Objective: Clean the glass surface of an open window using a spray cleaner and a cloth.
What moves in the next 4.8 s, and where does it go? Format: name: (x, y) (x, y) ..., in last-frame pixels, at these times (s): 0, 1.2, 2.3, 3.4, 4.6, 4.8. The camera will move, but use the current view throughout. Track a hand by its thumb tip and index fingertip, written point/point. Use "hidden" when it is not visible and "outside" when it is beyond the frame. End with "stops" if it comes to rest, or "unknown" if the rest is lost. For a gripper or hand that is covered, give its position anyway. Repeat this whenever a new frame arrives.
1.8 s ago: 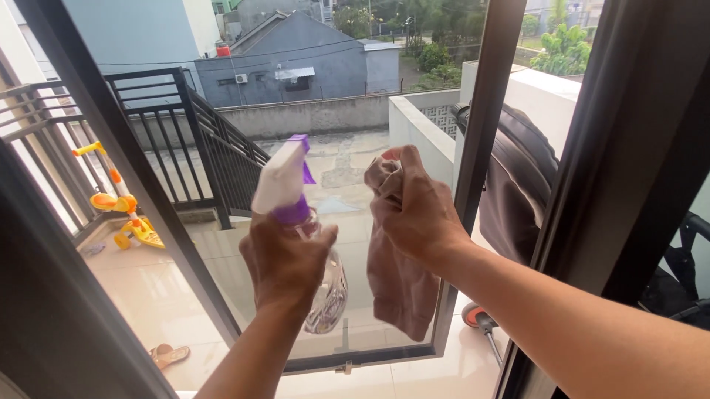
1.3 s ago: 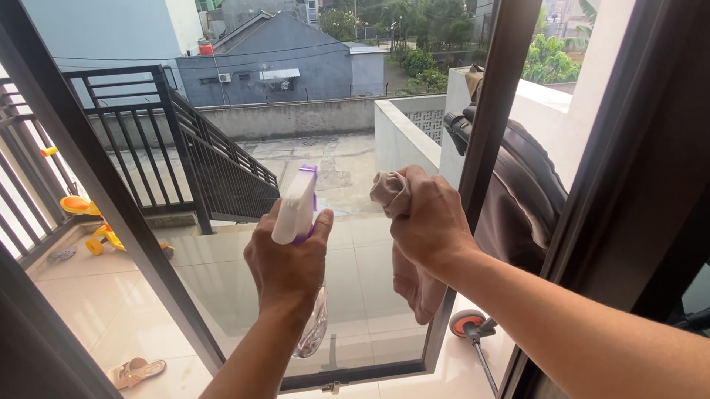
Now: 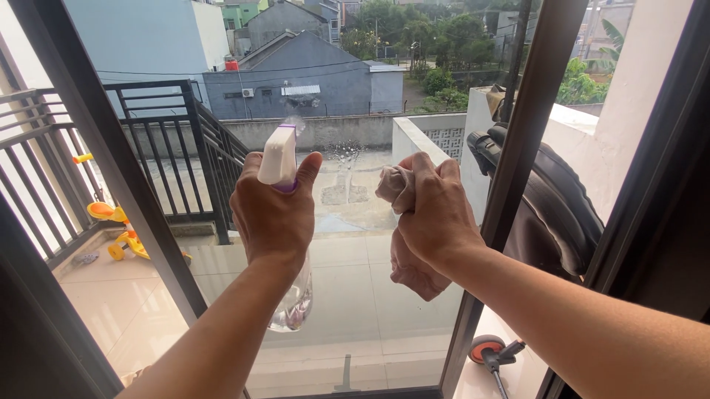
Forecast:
clear spray bottle with white and purple trigger: (284, 216) (250, 225) (258, 216) (250, 217) (243, 200) (232, 204)
pinkish-gray cloth: (410, 227) (353, 168) (362, 154) (395, 137) (323, 116) (298, 122)
left hand: (325, 156)/(281, 162) (287, 167)/(256, 173) (292, 152)/(256, 163) (284, 165)/(251, 170) (276, 136)/(237, 140) (266, 135)/(230, 140)
right hand: (406, 201)/(402, 169) (367, 192)/(351, 155) (366, 160)/(366, 132) (379, 198)/(392, 117) (314, 182)/(305, 102) (293, 184)/(272, 108)

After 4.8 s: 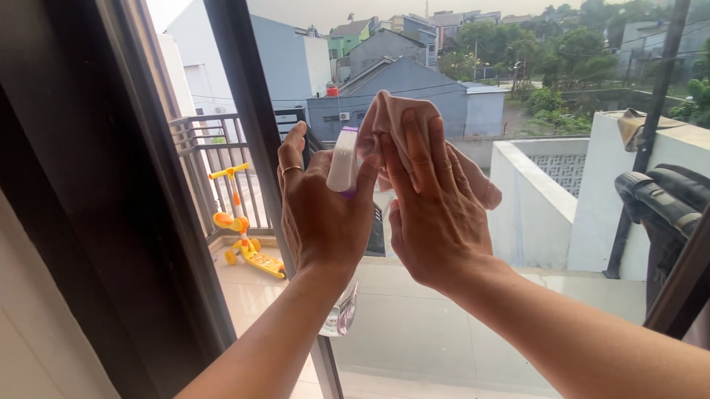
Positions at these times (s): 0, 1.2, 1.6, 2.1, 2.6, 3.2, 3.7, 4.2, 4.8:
clear spray bottle with white and purple trigger: (341, 219) (281, 230) (286, 230) (309, 231) (355, 226) (394, 232) (405, 249) (407, 291) (374, 281)
pinkish-gray cloth: (410, 142) (331, 149) (329, 149) (351, 147) (405, 143) (500, 135) (581, 157) (591, 155) (600, 152)
left hand: (379, 155)/(342, 159) (310, 173)/(285, 173) (314, 170)/(288, 172) (337, 171)/(311, 154) (389, 163)/(361, 168) (430, 169)/(402, 181) (453, 189)/(426, 193) (461, 238)/(437, 242) (418, 220)/(383, 226)
right hand: (398, 204)/(388, 129) (318, 195)/(309, 134) (310, 195)/(299, 137) (340, 186)/(328, 130) (415, 189)/(384, 129) (506, 206)/(494, 127) (561, 219)/(581, 127) (566, 218)/(602, 126) (571, 224)/(611, 130)

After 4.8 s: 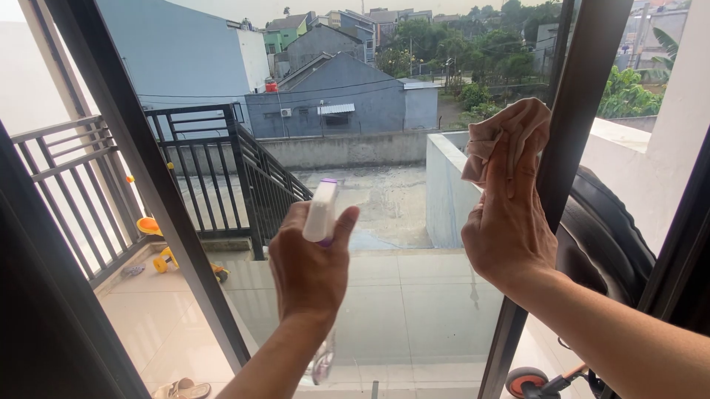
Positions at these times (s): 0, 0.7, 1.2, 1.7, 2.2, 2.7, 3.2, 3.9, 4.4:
clear spray bottle with white and purple trigger: (319, 269) (320, 273) (330, 267) (311, 278) (295, 303) (329, 355) (366, 376) outside outside
pinkish-gray cloth: (505, 142) (499, 161) (443, 205) (419, 234) (404, 255) (442, 309) (449, 347) (439, 397) outside
left hand: (356, 209)/(326, 216) (353, 214)/(319, 224) (361, 205)/(328, 215) (346, 217)/(316, 226) (334, 240)/(308, 247) (372, 289)/(340, 289) (406, 333)/(367, 318) (404, 390)/(377, 376) outside
right hand: (487, 205)/(512, 123) (478, 200)/(500, 135) (456, 219)/(444, 189) (423, 243)/(422, 206) (408, 267)/(409, 226) (452, 324)/(449, 279) (471, 365)/(454, 321) outside/(443, 374) outside/(430, 394)

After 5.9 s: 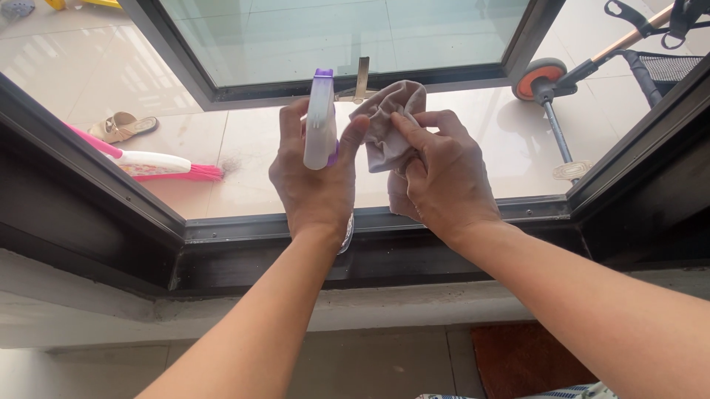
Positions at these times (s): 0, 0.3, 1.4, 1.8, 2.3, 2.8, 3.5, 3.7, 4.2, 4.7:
clear spray bottle with white and purple trigger: (326, 168) (317, 182) (311, 205) (304, 220) (315, 239) (289, 263) (289, 263) (289, 263) hidden hidden
pinkish-gray cloth: (393, 135) (387, 142) (397, 147) (410, 153) (409, 155) (405, 92) outside outside hidden hidden
left hand: (370, 118)/(319, 108) (347, 160)/(300, 139) (349, 199)/(257, 176) (347, 210)/(247, 187) (355, 227)/(239, 203) (293, 264)/(217, 209) (220, 118)/(172, 52) (193, 55)/outside unknown
right hand: (418, 156)/(397, 115) (415, 164)/(394, 123) (426, 169)/(406, 129) (440, 177)/(420, 133) (443, 180)/(418, 133) (453, 124)/(413, 60) outside outside unknown

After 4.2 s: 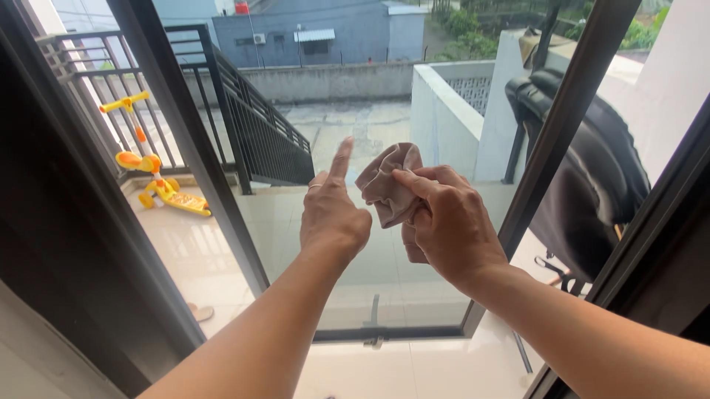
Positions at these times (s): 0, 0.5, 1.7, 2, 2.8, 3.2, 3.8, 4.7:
pinkish-gray cloth: (394, 191) (406, 117) (375, 75) (374, 71) (381, 54) (376, 28) (321, 2) outside
left hand: (351, 219)/(344, 140) (381, 120)/(390, 109) (324, 130)/(347, 59) (375, 138)/(359, 55) (364, 107)/(356, 43) (332, 87)/(341, 7) (286, 65)/outside (305, 29)/outside
right hand: (424, 201)/(397, 172) (425, 131)/(427, 104) (386, 145)/(376, 62) (389, 141)/(380, 61) (407, 120)/(375, 46) (390, 101)/(370, 23) (343, 74)/outside (341, 53)/outside

